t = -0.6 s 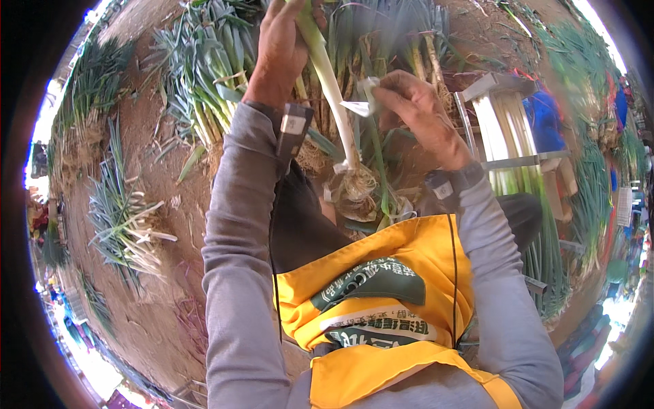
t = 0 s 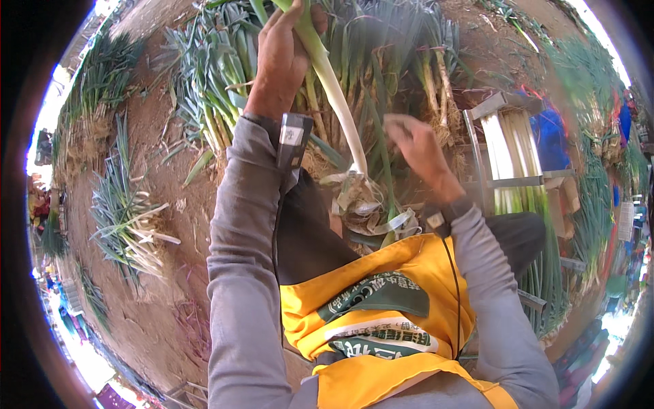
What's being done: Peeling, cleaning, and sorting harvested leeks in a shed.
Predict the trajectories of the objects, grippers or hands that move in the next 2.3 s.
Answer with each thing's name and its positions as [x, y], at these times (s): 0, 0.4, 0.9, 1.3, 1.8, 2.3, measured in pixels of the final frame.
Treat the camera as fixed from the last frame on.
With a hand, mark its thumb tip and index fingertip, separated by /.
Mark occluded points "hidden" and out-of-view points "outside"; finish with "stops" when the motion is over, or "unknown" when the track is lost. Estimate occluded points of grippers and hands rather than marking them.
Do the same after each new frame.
long leek with white stalk and green leaves: [326, 74] [359, 77] [358, 70] [330, 76] [325, 70] [309, 79]
left hand: [291, 2]/[305, 1] [347, 11]/[362, 10] [344, 10]/outside [293, 6]/outside [263, 9]/outside [252, 34]/[251, 30]
right hand: [390, 128]/[387, 122] [371, 67]/[363, 68] [368, 107]/[369, 104] [391, 180]/[392, 182] [386, 154]/[404, 135] [381, 151]/[383, 145]

